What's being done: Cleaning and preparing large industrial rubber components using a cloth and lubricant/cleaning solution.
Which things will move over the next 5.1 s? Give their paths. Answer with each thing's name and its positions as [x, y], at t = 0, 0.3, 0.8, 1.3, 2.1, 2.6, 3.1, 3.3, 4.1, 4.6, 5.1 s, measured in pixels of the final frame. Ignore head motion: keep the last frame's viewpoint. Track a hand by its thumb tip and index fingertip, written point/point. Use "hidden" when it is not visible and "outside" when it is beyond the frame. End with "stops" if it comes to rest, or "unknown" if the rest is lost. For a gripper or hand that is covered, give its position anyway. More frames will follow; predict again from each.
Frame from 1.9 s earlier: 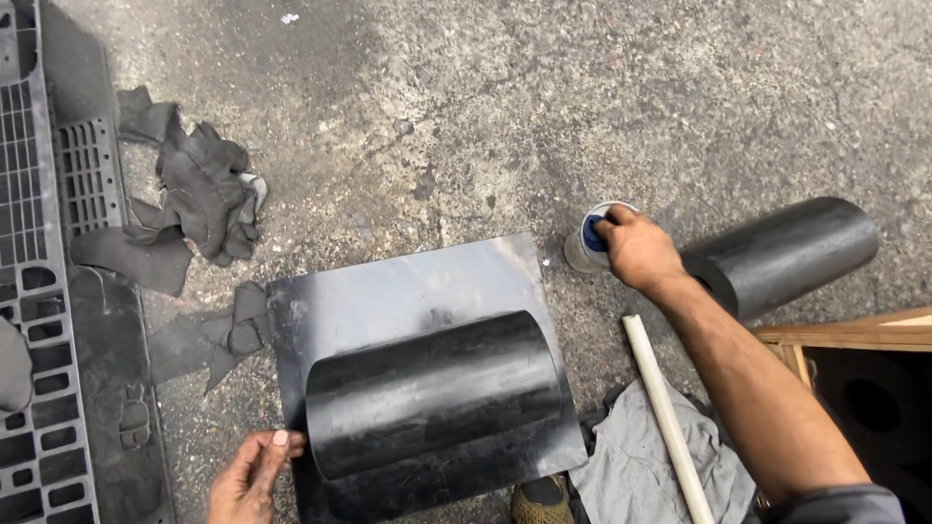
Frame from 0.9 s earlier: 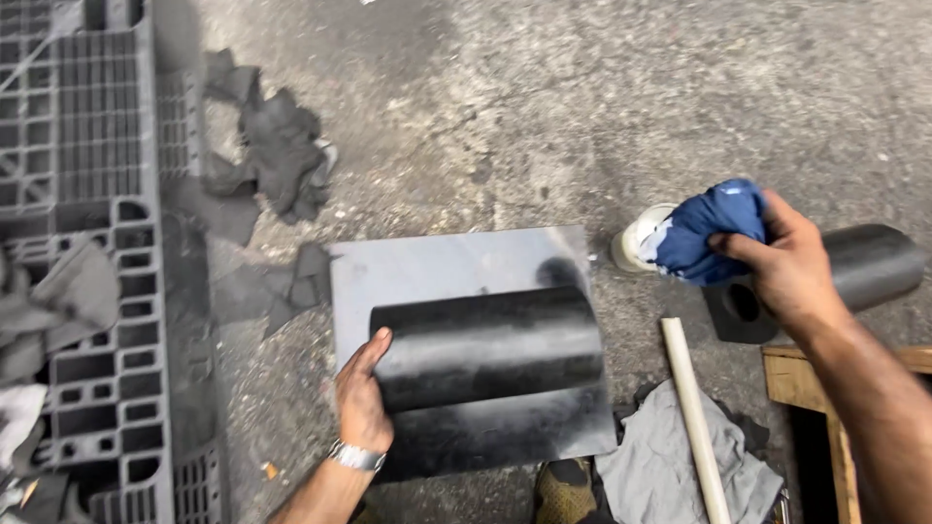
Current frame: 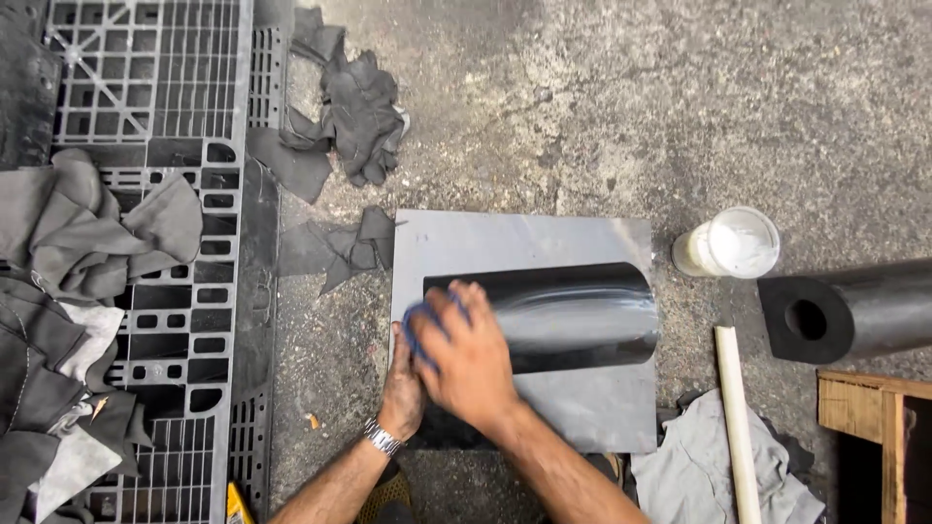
black D-shaped rubber fender: [542, 319] [518, 317] [522, 313] [528, 311] [518, 322] [529, 316] [534, 315] [542, 317] [524, 314] [509, 318] [516, 357]
blue cloth: [425, 326] [601, 278] [622, 311] [634, 255] [555, 281] [586, 296] [619, 312] [441, 347] [443, 341] [445, 337] [484, 335]
left hand: [406, 344]/[401, 318] [406, 356]/[404, 324] [403, 357]/[402, 321] [463, 348]/[439, 320] [426, 369]/[397, 338] [407, 368]/[413, 339] [445, 352]/[444, 339] [424, 340]/[436, 319] [408, 379]/[414, 348] [410, 379]/[421, 350] [382, 365]/[398, 353]
right hand: [445, 338]/[444, 315] [568, 296]/[584, 281] [603, 312]/[625, 303] [629, 257]/[617, 255] [540, 289]/[546, 282] [530, 257]/[550, 255] [605, 314]/[613, 301] [459, 361]/[457, 337] [476, 353]/[470, 331] [476, 335]/[462, 310] [494, 352]/[487, 327]

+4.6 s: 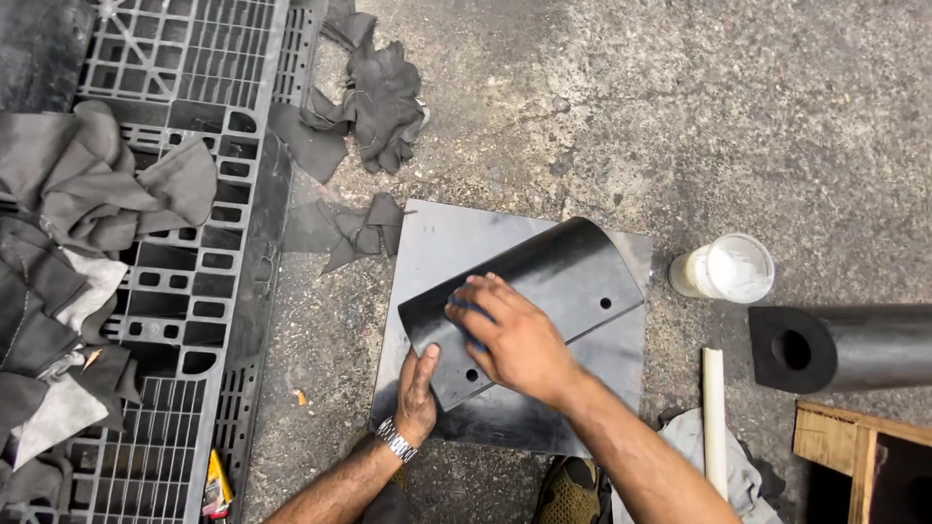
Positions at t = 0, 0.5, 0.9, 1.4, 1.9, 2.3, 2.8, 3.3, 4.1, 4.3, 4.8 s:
black D-shaped rubber fender: [527, 309] [531, 346] [544, 334] [545, 328] [564, 315] [558, 307] [539, 295] [558, 319] [563, 306] [553, 331] [587, 336]
blue cloth: [469, 314] [506, 317] [534, 319] [568, 321] [502, 334] [474, 311] [547, 371] [615, 329] [515, 404] [593, 295] [648, 366]
left hand: [426, 356]/[437, 331] [402, 338]/[415, 331] [391, 338]/[418, 325] [415, 326]/[433, 315] [442, 281]/[458, 295] [430, 290]/[451, 301] [464, 287]/[438, 273] [538, 414]/[539, 336] [541, 419]/[523, 319] [506, 436]/[533, 343] [556, 419]/[516, 253]
right hand: [499, 315]/[488, 290] [516, 332]/[513, 307] [491, 352]/[469, 315] [545, 381]/[558, 346] [500, 356]/[491, 345] [492, 356]/[491, 319] [585, 364]/[602, 358] [613, 344]/[653, 299] [560, 385]/[558, 350] [587, 298]/[614, 268] [646, 347]/[664, 325]

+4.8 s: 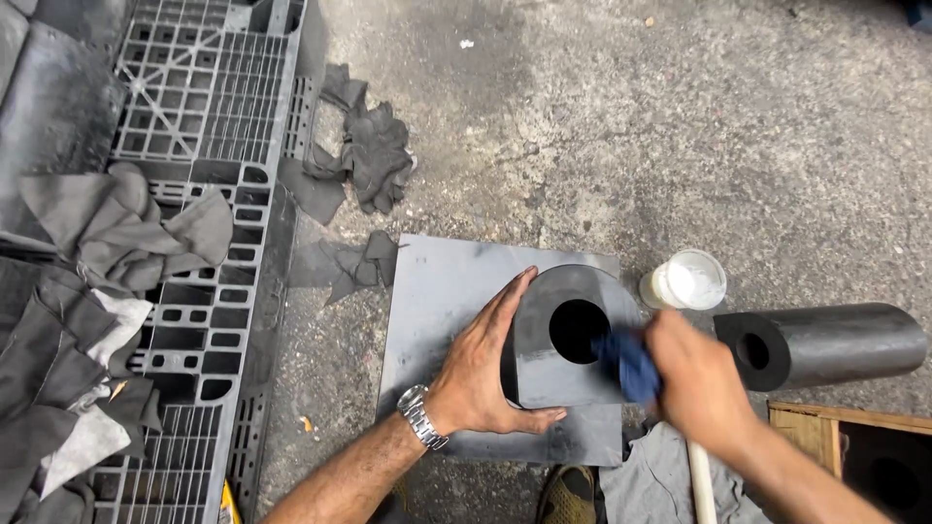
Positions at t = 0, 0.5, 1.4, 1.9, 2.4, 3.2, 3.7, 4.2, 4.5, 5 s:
black D-shaped rubber fender: [575, 338] [572, 333] [503, 294] [532, 351] [592, 337] [584, 373] [597, 348] [614, 334] [575, 331] [480, 272]
blue cloth: [629, 364] [505, 336] [587, 399] [657, 424] [648, 402] [585, 270] [644, 320] [718, 311] [608, 407] [569, 351]
left hand: [555, 412]/[513, 272] [546, 427]/[508, 284] [511, 329]/[478, 284] [432, 292]/[441, 296] [549, 362]/[539, 293] [545, 452]/[543, 299] [555, 435]/[552, 297] [563, 403]/[553, 283] [624, 408]/[615, 339] [426, 284]/[425, 232]
right hand: [626, 349]/[638, 328] [528, 339]/[523, 321] [575, 386]/[573, 368] [639, 428]/[625, 384] [636, 401]/[643, 363] [569, 305]/[572, 275] [637, 319]/[665, 304] [707, 315]/[739, 295] [613, 370]/[606, 367] [562, 342]/[558, 319]

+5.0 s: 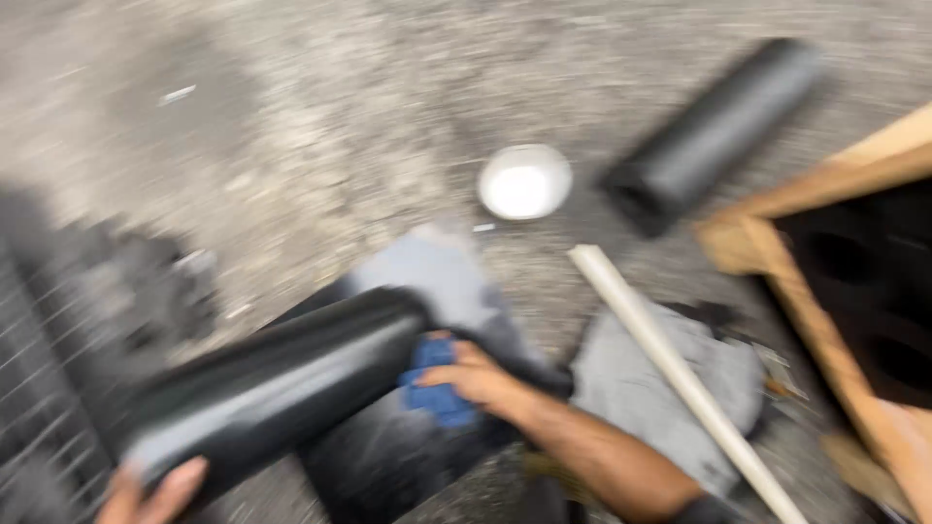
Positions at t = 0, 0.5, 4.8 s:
black D-shaped rubber fender: [277, 390] [502, 430] hidden
blue cloth: [437, 384] [650, 503] hidden
left hand: [215, 454]/[186, 399] [418, 412]/[422, 386] outside
right hand: [419, 385]/[413, 355] [645, 478]/[641, 478] outside

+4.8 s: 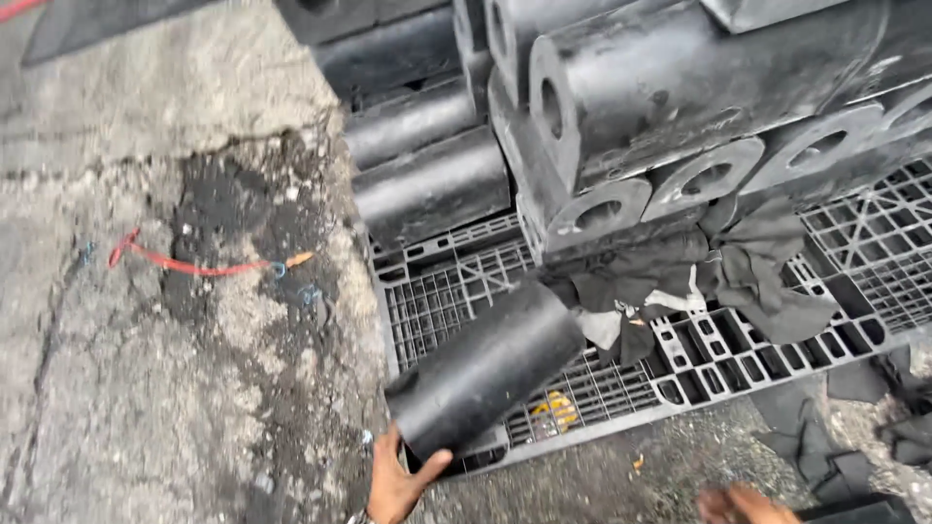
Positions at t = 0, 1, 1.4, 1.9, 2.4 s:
black D-shaped rubber fender: [485, 370] outside outside outside outside
bunch of dark gray and white rags: [629, 291] [629, 291] [629, 291] [629, 291] [736, 489]
left hand: [436, 447]/[413, 416] [777, 523]/[742, 518] outside [782, 425]/[771, 391] [741, 382]/[737, 400]
right hand: [695, 487]/[693, 457] outside outside unknown

